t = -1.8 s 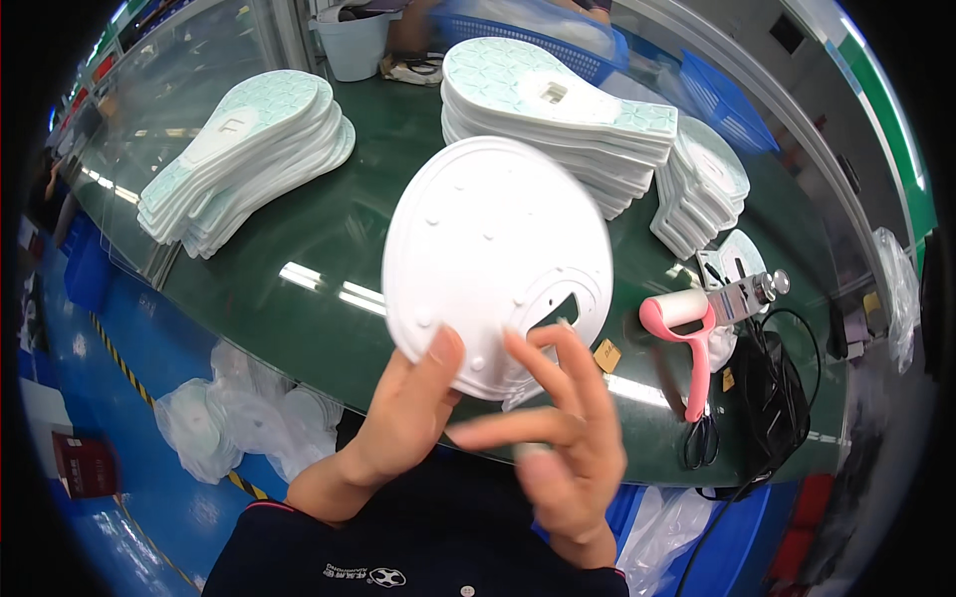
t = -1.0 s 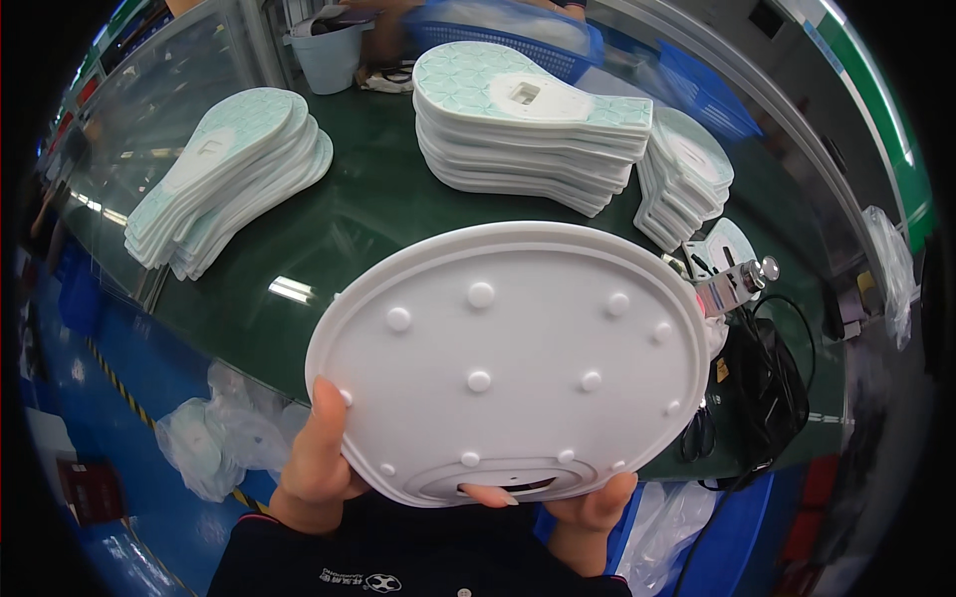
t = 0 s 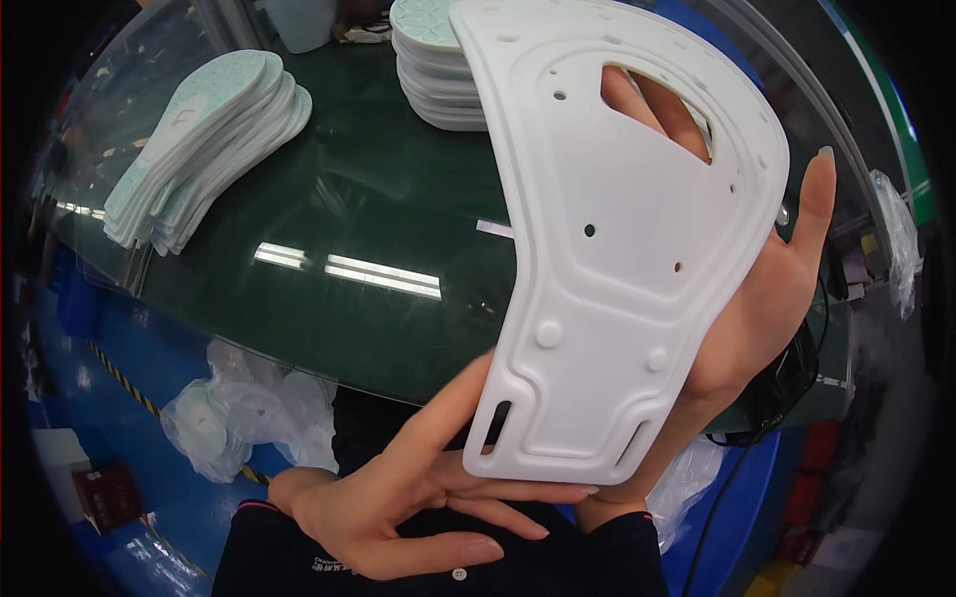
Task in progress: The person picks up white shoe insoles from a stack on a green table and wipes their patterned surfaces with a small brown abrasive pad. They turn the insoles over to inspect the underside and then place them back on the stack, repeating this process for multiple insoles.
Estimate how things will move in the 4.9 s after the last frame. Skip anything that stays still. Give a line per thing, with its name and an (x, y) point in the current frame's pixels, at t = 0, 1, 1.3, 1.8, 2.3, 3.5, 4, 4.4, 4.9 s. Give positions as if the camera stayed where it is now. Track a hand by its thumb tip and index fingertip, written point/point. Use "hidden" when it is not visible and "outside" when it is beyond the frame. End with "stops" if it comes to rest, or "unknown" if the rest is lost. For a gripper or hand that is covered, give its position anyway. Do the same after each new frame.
white insole with mint pattern: (620, 224) (519, 394) (496, 394) (502, 400) (495, 390) (594, 369) (499, 329) (526, 355) (546, 363)
left hand: (486, 533)/(474, 341) (470, 447)/(477, 430) (466, 452)/(455, 373) (481, 476)/(409, 314) (480, 466)/(448, 422) (448, 433)/(428, 383) (440, 364)/(430, 317) (432, 354)/(426, 330) (506, 417)/(486, 404)
right hand: (803, 173)/(653, 83) (648, 391)/(655, 272) (546, 410)/(579, 356) (622, 392)/(635, 361) (545, 386)/(553, 332) (605, 403)/(664, 333) (549, 422)/(653, 313) (562, 416)/(650, 315) (579, 352)/(558, 288)

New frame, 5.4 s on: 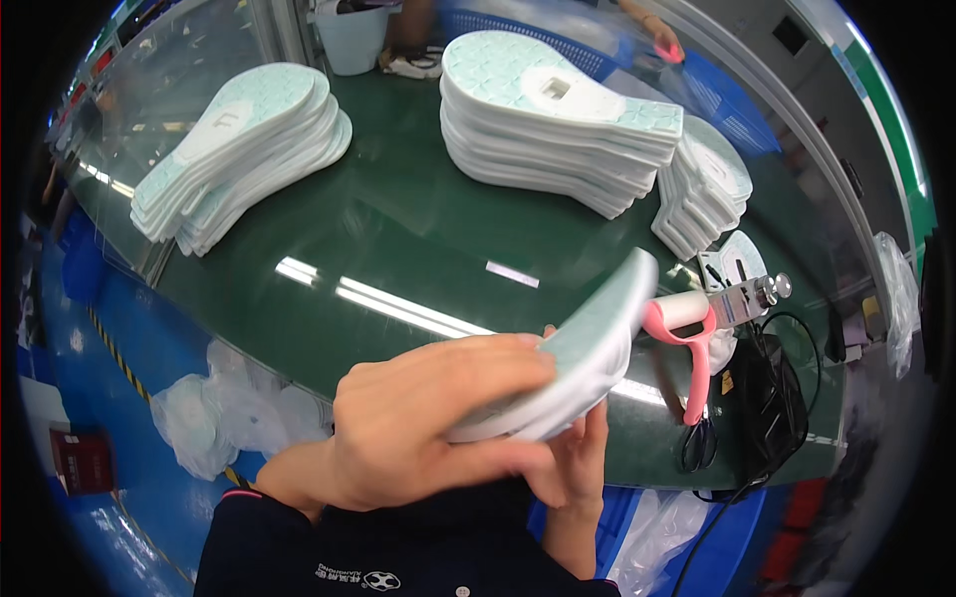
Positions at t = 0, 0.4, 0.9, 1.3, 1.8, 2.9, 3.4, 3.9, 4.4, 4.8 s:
white insole with mint pattern: (575, 366) (512, 272) (546, 75) (566, 77) (542, 71) stops
white insole with mint pattern: (226, 124) (226, 124) (226, 124) (226, 124) (206, 131) (561, 364) (548, 365) (562, 320) (611, 330) (600, 339)
left hand: (548, 447)/(534, 361) (379, 209)/(381, 149) (439, 6)/(419, 6) (508, 63)/(458, 39) (291, 106)/(277, 83) (466, 355)/(455, 267) (458, 398)/(468, 348) (416, 366)/(435, 320) (409, 405)/(450, 358) (411, 414)/(437, 372)
right hand: (601, 397)/(548, 341) (674, 357)/(618, 316) (695, 154)/(710, 140) (638, 139)/(676, 107) (640, 325)/(666, 255) (674, 427)/(631, 361) (697, 382)/(672, 329) (700, 378)/(669, 322) (718, 422)/(703, 360) (712, 428)/(692, 370)

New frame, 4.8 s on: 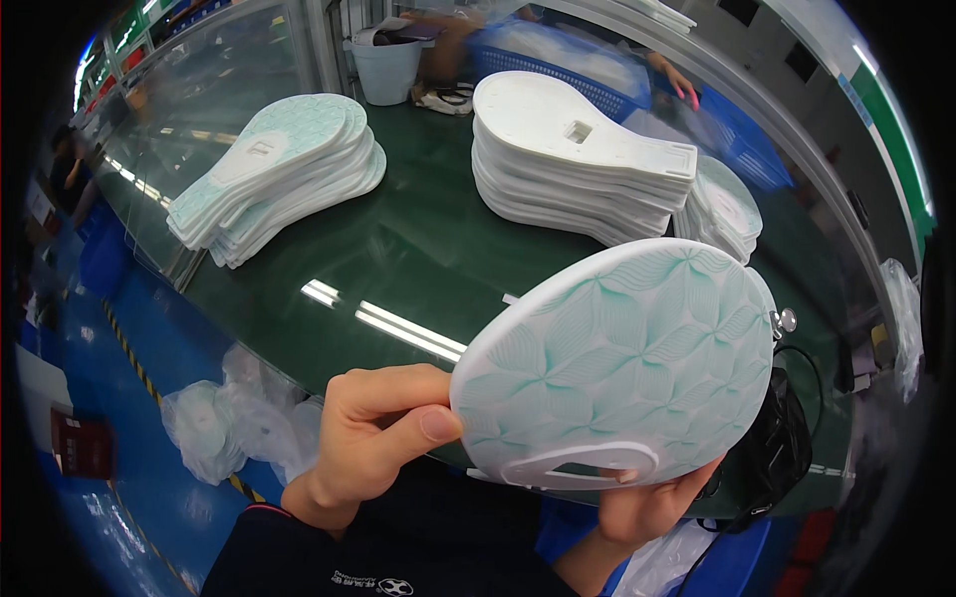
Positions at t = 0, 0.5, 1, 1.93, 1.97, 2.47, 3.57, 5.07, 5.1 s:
white insole with mint pattern: (612, 367) (579, 382) (571, 370) (691, 301) (698, 300) (691, 297) (570, 371) (566, 415) (565, 421)
left hand: (449, 423)/(471, 389) (391, 382)/(433, 373) (336, 356)/(388, 353) (496, 452)/(534, 428) (498, 459)/(537, 433) (531, 445)/(510, 321) (408, 352)/(435, 279) (509, 439)/(509, 411) (508, 452)/(510, 424)
right hand: (715, 454)/(697, 399) (690, 458)/(665, 405) (678, 464)/(645, 396) (799, 336)/(752, 265) (808, 328)/(758, 256) (776, 315)/(731, 261) (670, 438)/(622, 383) (628, 448)/(629, 385) (623, 455)/(624, 393)

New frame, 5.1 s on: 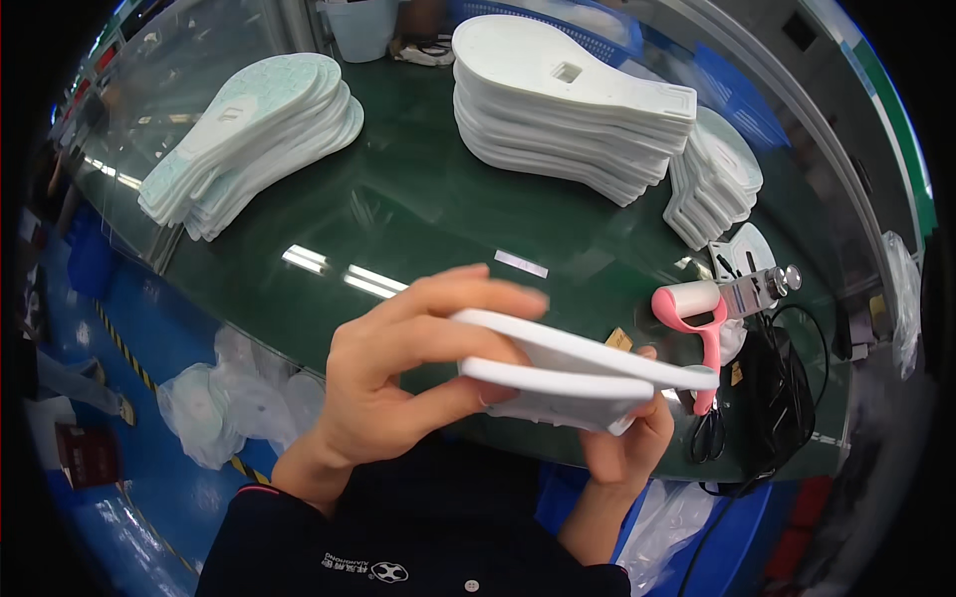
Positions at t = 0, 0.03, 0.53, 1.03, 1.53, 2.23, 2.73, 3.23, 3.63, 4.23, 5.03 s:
white insole with mint pattern: (568, 373) (567, 381) (537, 419) (540, 420) (534, 385) (521, 398) (521, 384) (522, 397) stops
small brown abrasive pad: (618, 340) (618, 340) (618, 340) (618, 340) (618, 340) (602, 358) (628, 388) (671, 438) (629, 506) (608, 502) (600, 508)
left hand: (504, 403)/(503, 370) (503, 418)/(505, 385) (513, 444)/(516, 458) (502, 460)/(496, 465) (494, 411)/(505, 376) (486, 437)/(498, 412) (485, 419)/(489, 392) (495, 444)/(505, 417) (523, 447)/(536, 437) (535, 442)/(536, 429) (528, 449)/(530, 429)
right hand: (633, 409)/(633, 341) (628, 417)/(628, 349) (554, 451)/(609, 391) (559, 453)/(609, 402) (634, 378)/(694, 326) (626, 356)/(632, 351) (597, 375)/(622, 363) (684, 434)/(688, 417) (556, 486)/(609, 465) (530, 482)/(583, 467) (531, 489)/(576, 464)

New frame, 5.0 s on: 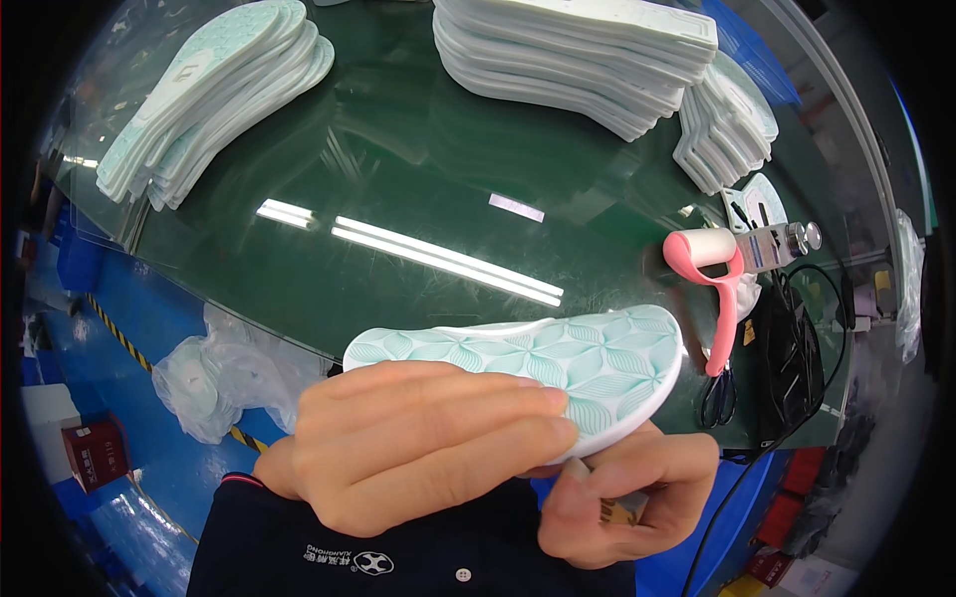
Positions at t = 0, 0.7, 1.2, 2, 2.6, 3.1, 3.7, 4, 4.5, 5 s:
white insole with mint pattern: (526, 373) (529, 371) (534, 383) (539, 377) (538, 372) (544, 385) (552, 401) (556, 405) (552, 386) (543, 392)
small brown abrasive pad: (612, 504) (619, 495) (634, 507) (625, 499) (626, 499) (626, 500) (673, 504) (656, 507) (632, 511) (641, 496)
left hand: (525, 437)/(529, 416) (532, 430)/(537, 413) (534, 443)/(544, 423) (541, 436)/(550, 419) (540, 437)/(549, 417) (532, 442)/(544, 423) (538, 454)/(548, 435) (545, 467)/(554, 448) (556, 448)/(564, 434) (542, 447)/(554, 428)
right hand: (530, 491)/(589, 464) (528, 493)/(592, 471) (536, 515)/(602, 483) (533, 493)/(605, 473) (521, 507)/(578, 484) (532, 494)/(584, 485) (592, 506)/(653, 482) (609, 503)/(675, 489) (550, 517)/(604, 509) (560, 488)/(610, 498)

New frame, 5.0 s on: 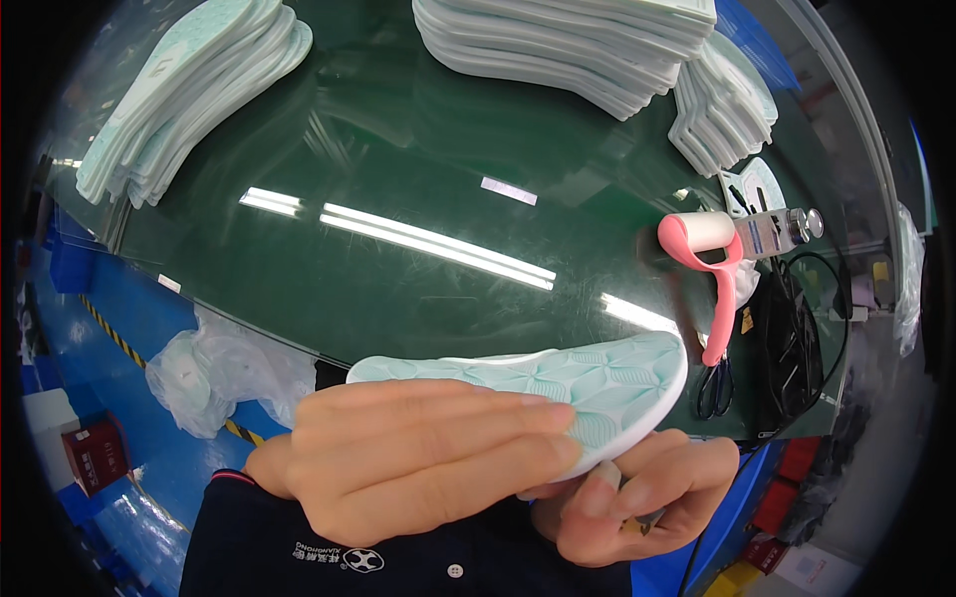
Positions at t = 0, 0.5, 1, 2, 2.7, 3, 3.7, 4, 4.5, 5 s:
white insole with mint pattern: (529, 394) (538, 394) (545, 404) (532, 392) (544, 402) (536, 391) (529, 382) (533, 384) (527, 370) (543, 406)
small brown abrasive pad: (635, 522) (637, 531) (636, 528) (634, 524) hidden hidden (659, 499) (666, 497) (676, 476) hidden
left hand: (528, 453)/(540, 436) (534, 464)/(545, 443) (532, 479)/(539, 457) (533, 451)/(541, 441) (531, 481)/(537, 462) (520, 491)/(528, 465) (524, 466)/(544, 442) (542, 468)/(553, 438) (535, 449)/(562, 421) (527, 480)/(530, 467)
right hand: (546, 502)/(601, 513) (548, 506)/(598, 514) (618, 507)/(669, 501) (541, 491)/(592, 511) (650, 503)/(689, 490) (566, 510)/(628, 516) (586, 473)/(656, 475) (597, 469)/(649, 486) (613, 436)/(678, 442) (624, 512)/(679, 502)

